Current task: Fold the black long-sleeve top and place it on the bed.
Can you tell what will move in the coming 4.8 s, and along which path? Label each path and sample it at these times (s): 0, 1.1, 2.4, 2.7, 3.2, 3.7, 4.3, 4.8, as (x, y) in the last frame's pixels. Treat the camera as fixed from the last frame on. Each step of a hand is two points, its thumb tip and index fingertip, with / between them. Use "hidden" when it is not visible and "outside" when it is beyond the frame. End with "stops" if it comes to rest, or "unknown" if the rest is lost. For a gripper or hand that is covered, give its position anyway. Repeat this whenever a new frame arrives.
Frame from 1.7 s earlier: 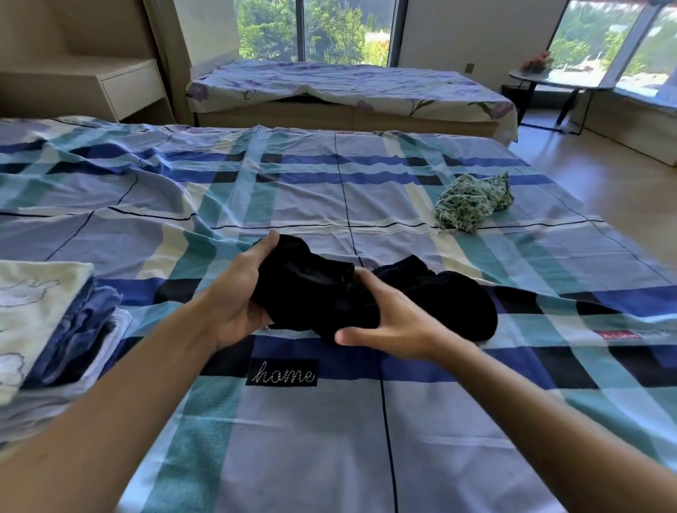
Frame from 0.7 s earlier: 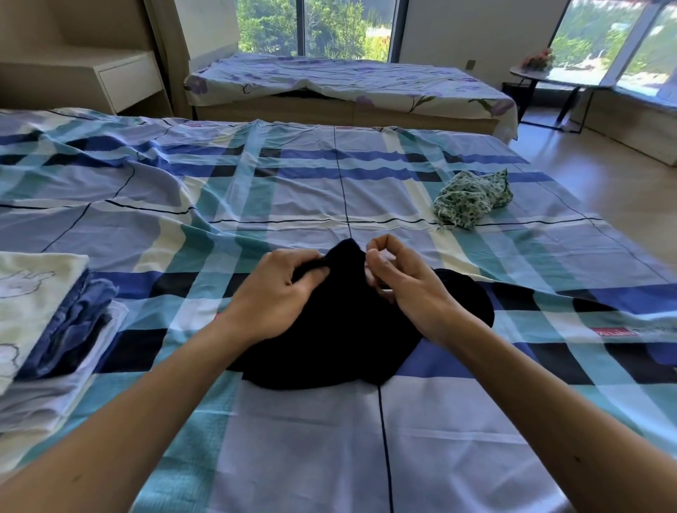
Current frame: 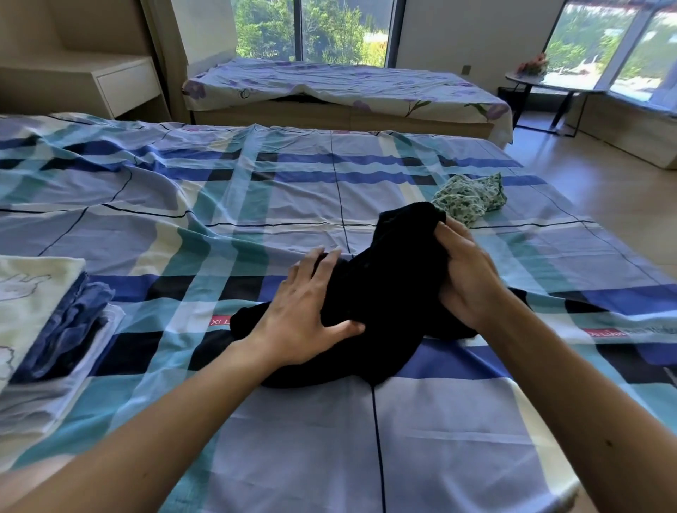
black long-sleeve top: (376, 301) (363, 308) outside (371, 96) (354, 343) (357, 355) (348, 364) (313, 249)
left hand: (361, 322)/(344, 253) (293, 293)/(302, 276) outside outside (334, 351)/(333, 336) (369, 306)/(375, 324) (377, 329)/(382, 319) (235, 133)/(218, 112)
right hand: (420, 222)/(408, 222) (471, 213)/(472, 207) outside (480, 48)/(513, 46) (360, 364)/(373, 357) (370, 315)/(373, 304) (346, 315)/(334, 289) (416, 179)/(441, 166)

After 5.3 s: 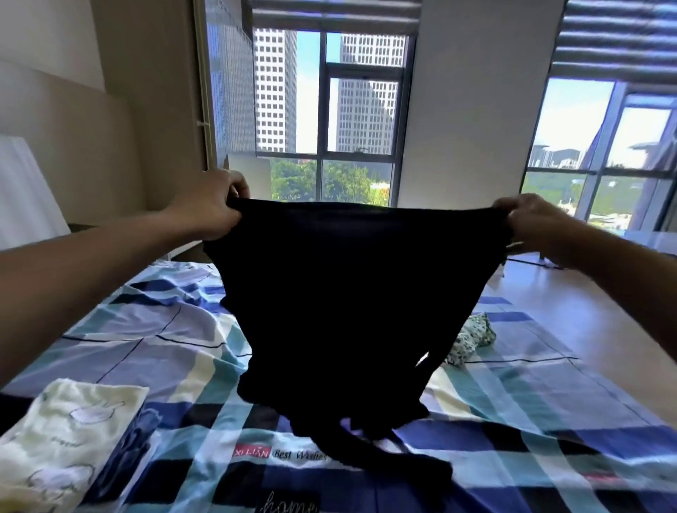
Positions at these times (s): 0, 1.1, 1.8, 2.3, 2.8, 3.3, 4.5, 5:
black long-sleeve top: (349, 312) (414, 198) (355, 437) (379, 476) (393, 448) (378, 437) (347, 475) (347, 483)
left hand: (237, 211)/(246, 205) (256, 25)/(257, 36) (294, 327)/(292, 333) (404, 386)/(400, 370) (517, 486)/(517, 455) (507, 484)/(499, 434) (328, 333)/(326, 332) (323, 395)/(336, 374)
right hand: (500, 231)/(487, 229) outside (421, 339)/(430, 349) (467, 388)/(476, 386) (575, 486)/(581, 497) outside (414, 413)/(417, 392) (356, 395)/(346, 416)

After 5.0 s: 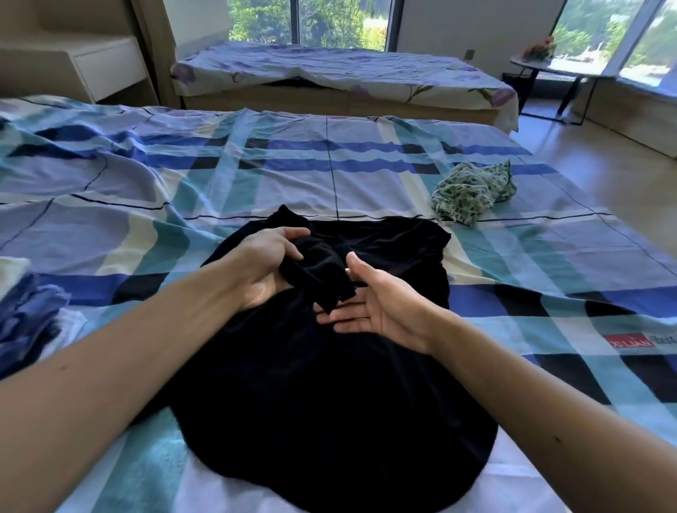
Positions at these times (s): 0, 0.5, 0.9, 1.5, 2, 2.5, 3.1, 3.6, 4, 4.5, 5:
black long-sleeve top: (328, 365) (330, 371) (321, 365) (305, 353) (288, 348) (328, 356) (336, 363) (336, 361) (337, 357) (341, 353) (340, 344)
left hand: (295, 262)/(313, 235) (287, 330)/(279, 301) (254, 323)/(259, 298) (134, 326)/(96, 340) (149, 211)/(209, 249) (236, 280)/(257, 260) (234, 274)/(236, 274) (265, 211)/(255, 226) (298, 262)/(300, 236) (243, 377)/(239, 369) (176, 376)/(153, 391)
right hand: (341, 261)/(326, 287) (336, 336)/(341, 338) (295, 378)/(295, 340) (194, 367)/(199, 324) (127, 279)/(182, 260) (289, 304)/(326, 300) (349, 306)/(350, 311) (415, 380)/(382, 360) (440, 386)/(421, 353) (443, 374)/(441, 356) (518, 396)/(528, 419)

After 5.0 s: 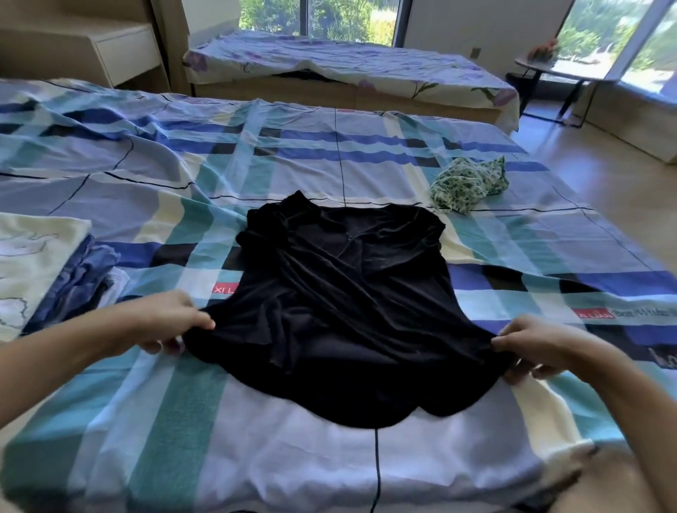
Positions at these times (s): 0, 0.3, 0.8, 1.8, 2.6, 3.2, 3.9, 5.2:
black long-sleeve top: (347, 307) (346, 312) (345, 314) (349, 332) (354, 335) (346, 329) (269, 334) (268, 333)
left hand: (211, 324)/(194, 333) (255, 268)/(241, 256) (284, 238)/(274, 199) (210, 370)/(211, 350) (351, 349)/(347, 286) (373, 358)/(371, 329) (247, 276)/(246, 255) (236, 281)/(205, 263)
right hand: (494, 350)/(501, 366) (439, 283)/(449, 264) (415, 254)/(422, 206) (514, 403)/(507, 380) (419, 315)/(452, 297) (432, 316)/(421, 303) (310, 249)/(309, 243) (304, 278)/(338, 240)

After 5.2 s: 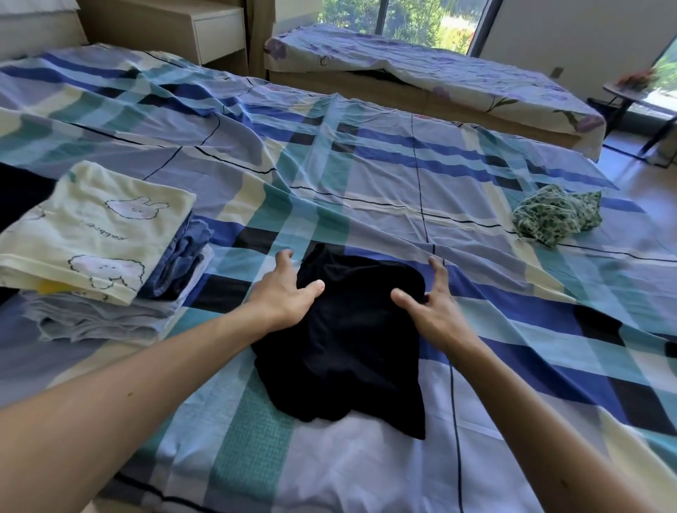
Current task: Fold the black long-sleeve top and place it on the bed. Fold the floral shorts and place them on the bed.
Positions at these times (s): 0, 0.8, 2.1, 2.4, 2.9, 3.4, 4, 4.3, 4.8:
black long-sleeve top: (347, 338) (323, 284) outside outside hidden hidden hidden hidden hidden
green floral shorts: (556, 214) (556, 214) (556, 214) (556, 214) (556, 214) (556, 214) (523, 220) (467, 225) (493, 211)
left hand: (321, 278)/(289, 253) (284, 222)/(296, 182) outside (16, 92)/(13, 72) (435, 238)/(432, 215) (454, 267)/(453, 247) (460, 261)/(447, 222) (470, 226)/(468, 230) (513, 139)/(503, 158)
right hand: (388, 288)/(425, 254) (385, 283)/(379, 231) outside (50, 101)/(73, 67) (474, 231)/(481, 216) (526, 237)/(533, 232) (492, 241)/(476, 203) (477, 221)/(474, 190) (575, 77)/(576, 118)

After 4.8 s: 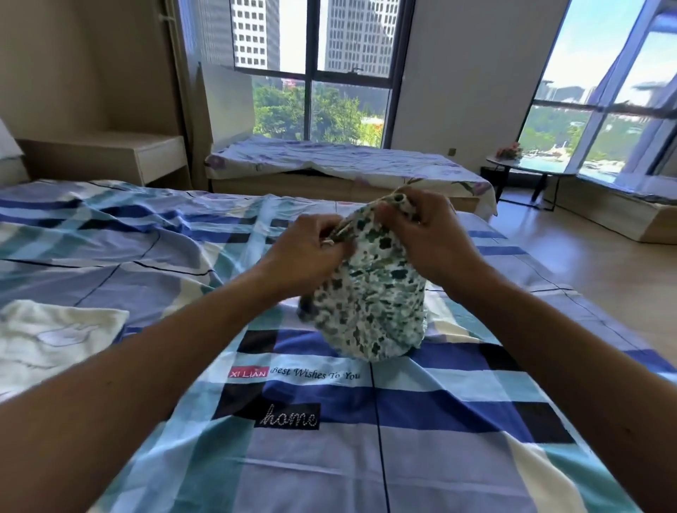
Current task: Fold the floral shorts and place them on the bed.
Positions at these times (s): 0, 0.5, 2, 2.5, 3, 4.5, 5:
green floral shorts: (370, 286) (417, 228) (404, 232) (443, 239) (357, 389) (338, 385) (345, 356)
left hand: (356, 240)/(355, 252) (272, 135)/(289, 150) (450, 107)/(448, 110) unknown
right hand: (376, 202)/(385, 225) (501, 85)/(496, 111) (399, 218)/(400, 189) (589, 313)/(538, 297) (461, 378)/(461, 370) (498, 423)/(497, 399) (491, 305)/(497, 288)

